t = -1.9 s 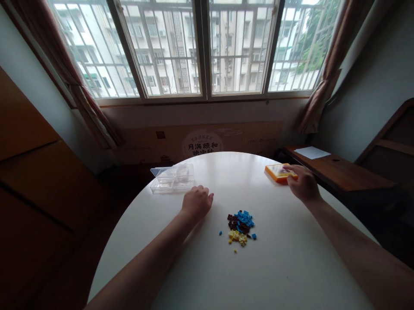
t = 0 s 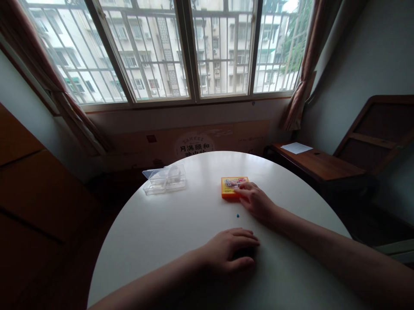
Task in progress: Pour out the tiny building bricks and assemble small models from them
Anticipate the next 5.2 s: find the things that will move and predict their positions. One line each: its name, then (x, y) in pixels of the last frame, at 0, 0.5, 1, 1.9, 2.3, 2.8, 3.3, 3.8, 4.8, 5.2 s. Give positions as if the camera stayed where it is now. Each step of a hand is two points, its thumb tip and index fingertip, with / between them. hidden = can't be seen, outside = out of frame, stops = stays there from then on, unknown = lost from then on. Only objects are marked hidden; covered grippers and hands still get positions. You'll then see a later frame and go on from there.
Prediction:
orange plastic box with yellow label: (234, 187) (236, 188) (233, 192) (226, 201) (221, 195) (220, 192) (224, 194) (235, 191) (235, 183) (230, 182)
bunch of green tiny bricks: hidden hidden hidden hidden (215, 197) (213, 196) (216, 197) (226, 193) (231, 202) (232, 204)
left hand: (254, 264)/(263, 246) (247, 233)/(255, 227) (233, 217)/(242, 207) (220, 211)/(224, 194) (206, 184)/(209, 184) (203, 184)/(201, 176) (206, 184)/(208, 181) (209, 187)/(210, 183) (232, 215)/(225, 195) (233, 216)/(226, 195)
right hand: (242, 197)/(233, 190) (244, 200)/(241, 178) unknown

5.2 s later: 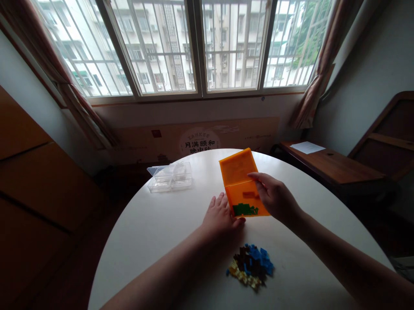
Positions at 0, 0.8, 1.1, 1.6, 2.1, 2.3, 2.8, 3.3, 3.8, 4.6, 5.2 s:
orange plastic box with yellow label: (243, 184) (221, 184) (216, 187) (212, 196) (243, 173) (265, 168) (265, 181) (253, 196) (249, 206) (248, 226) (245, 226)
bunch of green tiny bricks: (245, 209) (241, 209) (238, 217) stops
left hand: (243, 220)/(236, 196) (245, 221)/(239, 199) (245, 220)/(240, 198) (247, 220)/(238, 196) (248, 222)/(238, 198) (250, 227)/(243, 200) (254, 241)/(258, 215) (225, 184)/(231, 178) (226, 196)/(232, 189) (247, 256)/(252, 199) (240, 251)/(253, 199)
right hand: (256, 181)/(247, 175) (239, 192)/(231, 186) (238, 193)/(228, 187) (246, 200)/(232, 199) (269, 182)/(255, 176) (284, 172)/(276, 165) (282, 179)/(277, 170) (268, 189)/(265, 173) (259, 196)/(253, 191) (255, 212)/(251, 206) (260, 215)/(249, 197)

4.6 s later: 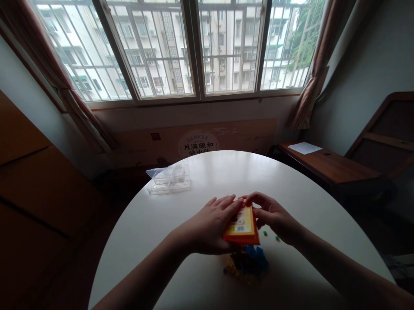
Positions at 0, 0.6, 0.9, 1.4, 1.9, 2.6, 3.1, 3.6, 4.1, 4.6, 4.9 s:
orange plastic box with yellow label: (241, 224) (240, 223) (234, 216) (234, 216) (230, 217) (155, 213) (154, 205) (153, 203) stops
pile of blue, brown and yellow tiny bricks: (246, 262) (246, 262) (246, 262) (246, 262) (246, 262) (246, 262) (246, 262) (246, 262) (246, 262) (244, 253) (239, 239)
left hand: (243, 254)/(247, 199) (235, 249)/(248, 198) (231, 240)/(244, 198) (233, 239)/(244, 198) (227, 239)/(239, 200) (153, 225)/(165, 199) (154, 216)/(161, 200) (150, 215)/(161, 200) (193, 250)/(196, 212) (242, 274)/(230, 218) (239, 259)/(233, 216)
right hand: (250, 211)/(247, 206) (254, 215)/(244, 197) (255, 212)/(243, 188) (253, 210)/(242, 191) (248, 209)/(240, 190) (263, 193)/(257, 188) (264, 196)/(258, 190) (264, 198)/(258, 193) (278, 250)/(270, 210) (251, 268)/(239, 214) (246, 250)/(236, 206)

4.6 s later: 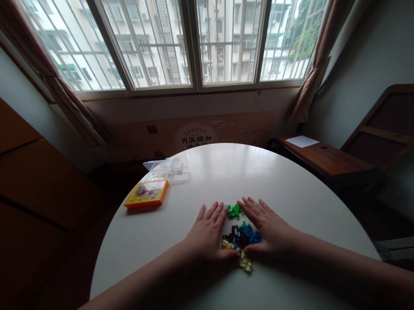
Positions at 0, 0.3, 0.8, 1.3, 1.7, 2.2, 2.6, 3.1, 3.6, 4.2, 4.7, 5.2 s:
pile of blue, brown and yellow tiny bricks: (241, 241) (237, 228) (238, 228) (248, 225) (251, 226) (251, 227) (253, 229) (251, 226) (250, 224) (245, 224) (247, 231) (245, 226)
bunch of green tiny bricks: (234, 212) (234, 212) (239, 216) (234, 216) (251, 217) hidden hidden hidden hidden hidden hidden hidden
left hand: (239, 260)/(228, 208) (236, 247)/(231, 206) (231, 232)/(239, 215) (264, 289)/(263, 228) (254, 239)/(251, 212) (256, 242)/(256, 216) (263, 241)/(261, 225) (252, 230)/(253, 227) (249, 222)/(255, 223) (258, 245)/(253, 215) (252, 230)/(251, 229) (245, 229)/(248, 228)
right hand: (248, 255)/(237, 204) (243, 238)/(234, 197) (245, 223)/(239, 192) (263, 205)/(254, 187) (264, 226)/(262, 217) (261, 226)/(259, 223) (272, 225)/(270, 223) (270, 222)/(267, 224) (258, 220)/(255, 221) (263, 227)/(263, 226) (263, 224)/(266, 224) (262, 228)/(260, 229)

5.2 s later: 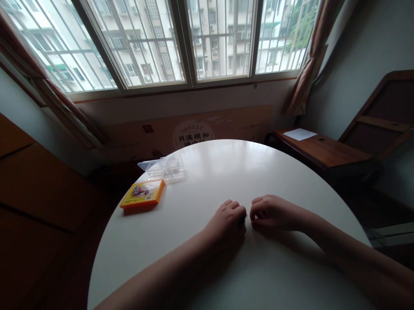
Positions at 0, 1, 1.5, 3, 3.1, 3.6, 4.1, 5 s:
pile of blue, brown and yellow tiny bricks: (241, 222) (230, 223) (224, 225) (178, 194) stops
bunch of green tiny bricks: hidden (226, 212) (222, 211) (178, 188) stops
left hand: (241, 224)/(243, 224) (214, 185)/(225, 188) (190, 178)/(199, 182) (151, 189)/(158, 192) (170, 195)/(174, 199) (224, 217)/(229, 199) (223, 210)/(227, 194) (223, 212)/(227, 197)
right hand: (257, 223)/(256, 225) (256, 246)/(235, 201) (226, 250)/(212, 210) (188, 195)/(185, 185) (210, 189)/(206, 181) (241, 179)/(239, 173) (242, 183)/(238, 174) (242, 183)/(239, 175)

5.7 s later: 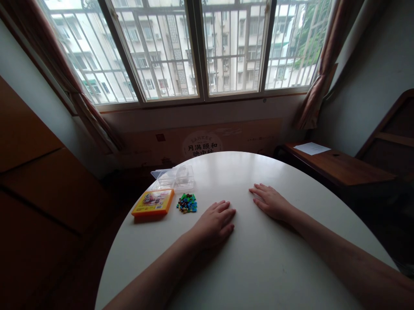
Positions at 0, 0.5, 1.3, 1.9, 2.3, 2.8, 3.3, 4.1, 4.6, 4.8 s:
pile of blue, brown and yellow tiny bricks: (187, 204) (187, 204) (187, 204) (187, 204) (187, 204) (187, 204) (194, 205) (204, 211) (211, 218) (218, 224)
left hand: (233, 228)/(237, 212) (232, 228)/(236, 213) (233, 227)/(237, 215) (188, 187)/(193, 186) (185, 188)/(191, 188) (184, 186)/(192, 189) (192, 188)/(197, 193) (207, 194)/(210, 201) (214, 199)/(218, 208) (221, 206)/(224, 214)

